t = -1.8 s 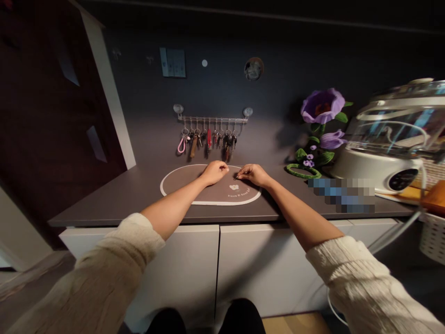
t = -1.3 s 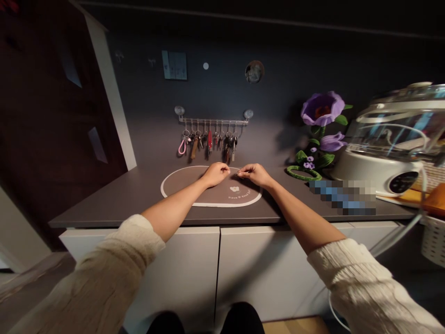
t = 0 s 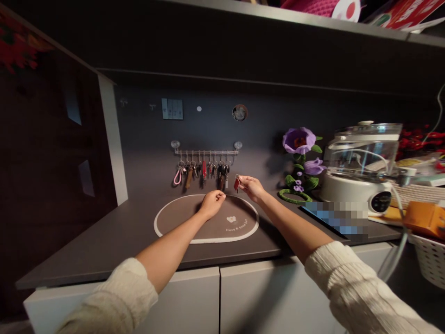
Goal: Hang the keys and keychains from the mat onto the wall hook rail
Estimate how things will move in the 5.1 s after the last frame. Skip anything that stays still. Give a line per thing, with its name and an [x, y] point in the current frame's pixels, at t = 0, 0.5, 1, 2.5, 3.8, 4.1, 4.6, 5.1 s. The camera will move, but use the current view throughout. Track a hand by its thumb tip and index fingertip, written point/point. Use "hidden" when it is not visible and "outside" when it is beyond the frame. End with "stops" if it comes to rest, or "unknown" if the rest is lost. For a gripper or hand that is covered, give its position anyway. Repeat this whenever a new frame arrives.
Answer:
key with red tag: [236, 184] [236, 164] [239, 165] [233, 169] [236, 167] [231, 166] [231, 163] [235, 155]
pink loop keychain: [178, 176] [178, 176] [178, 176] [178, 176] [180, 172] [188, 169] [187, 161] [184, 153]
keys with red strap: [204, 170] [204, 170] [204, 170] [204, 170] [204, 170] [204, 170] [208, 162] [202, 159]
bunch of dark keys and fobs: [222, 175] [222, 175] [222, 175] [222, 175] [224, 173] [220, 172] [216, 170] [222, 163]
left hand: [225, 196]/[226, 198] [225, 195]/[225, 199] [225, 195]/[225, 200] [195, 216]/[176, 179] [196, 174]/[184, 168] [204, 166]/[193, 166] [202, 154]/[204, 156] [197, 151]/[200, 150]
right hand: [238, 177]/[239, 179] [238, 159]/[238, 159] [238, 160]/[238, 160] [214, 205]/[230, 174] [224, 170]/[237, 162] [216, 166]/[234, 161] [219, 158]/[233, 158] [226, 152]/[236, 151]

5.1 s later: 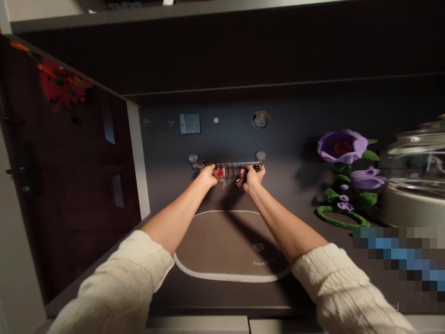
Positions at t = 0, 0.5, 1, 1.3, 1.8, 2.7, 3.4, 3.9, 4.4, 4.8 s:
key with red tag: [257, 167] [247, 170] hidden hidden hidden hidden hidden hidden hidden hidden
pink loop keychain: [202, 167] [206, 155] [205, 203] [203, 222] [204, 222] hidden hidden hidden hidden hidden
keys with tan leather strap: hidden [215, 171] [206, 196] [200, 213] [190, 242] hidden [182, 244] hidden hidden hidden
keys with red strap: [220, 173] [220, 187] [214, 232] stops
bunch of dark keys and fobs: [242, 177] [243, 185] [248, 216] [254, 221] [247, 230] [260, 230] stops
left hand: [215, 165]/[217, 163] [220, 156]/[216, 155] [215, 215]/[212, 204] [207, 228]/[209, 220] [206, 220]/[206, 214] [175, 205]/[175, 236] [195, 206]/[191, 220] [204, 216]/[207, 217] [208, 226]/[211, 227] [206, 220]/[207, 221]
right hand: [247, 165]/[258, 162] [238, 172]/[245, 165] [241, 211]/[239, 200] [251, 212]/[249, 209] [251, 223]/[257, 226] [245, 204]/[248, 233] [224, 200]/[222, 216] [218, 212]/[215, 208] [219, 219]/[215, 215] [218, 218]/[213, 215]

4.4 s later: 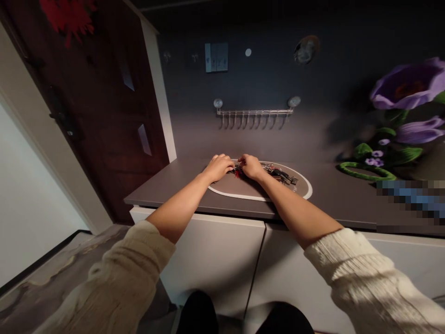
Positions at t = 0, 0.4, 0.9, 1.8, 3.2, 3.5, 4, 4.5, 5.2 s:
keys with tan leather strap: hidden hidden [220, 170] [223, 168] [225, 132] [220, 133] stops
left hand: [233, 169]/[235, 170] [232, 163]/[233, 165] [228, 153]/[228, 153] [231, 151]/[229, 152] [211, 148]/[215, 151] [211, 148]/[215, 150] [211, 148]/[214, 150] [211, 149]/[215, 151] [225, 159]/[227, 161]
right hand: [242, 165]/[238, 162] [242, 164]/[237, 161] [236, 158]/[233, 158] [235, 154]/[234, 156] [231, 120]/[230, 123] [228, 120]/[227, 123] [227, 123]/[226, 127] [226, 127]/[225, 130] [239, 155]/[237, 154]

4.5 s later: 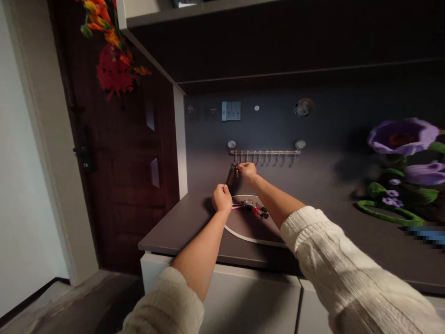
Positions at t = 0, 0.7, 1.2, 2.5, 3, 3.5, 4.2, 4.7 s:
pink loop keychain: [236, 206] [236, 206] [236, 206] [241, 203] [239, 197] [240, 199] [241, 204] [244, 202]
left hand: [225, 186]/[228, 188] [239, 197]/[240, 198] [238, 200]/[239, 202] [237, 197]/[239, 198] [237, 189]/[239, 187] [239, 188]/[240, 190] [238, 187]/[241, 191] [235, 187]/[237, 191]
right hand: [237, 165]/[236, 167] [252, 192]/[250, 191] [252, 201]/[252, 202] [246, 197]/[244, 198] [247, 189]/[244, 190] [247, 187]/[244, 188] [244, 189]/[246, 190] [249, 185]/[252, 188]

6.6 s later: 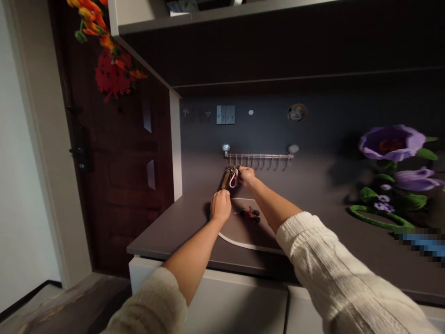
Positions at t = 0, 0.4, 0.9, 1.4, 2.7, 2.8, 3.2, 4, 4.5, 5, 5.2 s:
left hand: [227, 192]/[230, 195] [228, 193]/[232, 195] [231, 196]/[234, 199] [233, 201]/[235, 203] [233, 202]/[235, 203] [233, 201]/[235, 202] [233, 197]/[236, 199] [235, 196]/[236, 198] [236, 197]/[238, 200] stops
right hand: [237, 168]/[237, 169] [238, 172]/[241, 171] [247, 188]/[247, 185] [248, 202]/[246, 202] [246, 202]/[242, 203] [245, 201]/[242, 202] [241, 197]/[241, 198] [238, 195]/[240, 198] [240, 196]/[241, 199] [241, 197]/[243, 202] [241, 198]/[244, 203]

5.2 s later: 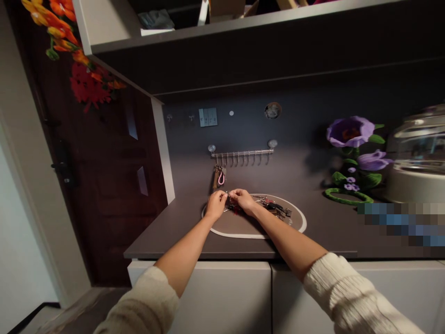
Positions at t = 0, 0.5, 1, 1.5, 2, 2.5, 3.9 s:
small silver key on ring: [228, 198] [226, 192] [226, 177] [226, 165] [228, 171] stops
left hand: [226, 195]/[228, 198] [224, 192]/[226, 194] [224, 192]/[225, 195] [224, 192]/[225, 195] [226, 196]/[227, 197] [227, 205]/[231, 204] [226, 199]/[229, 200]

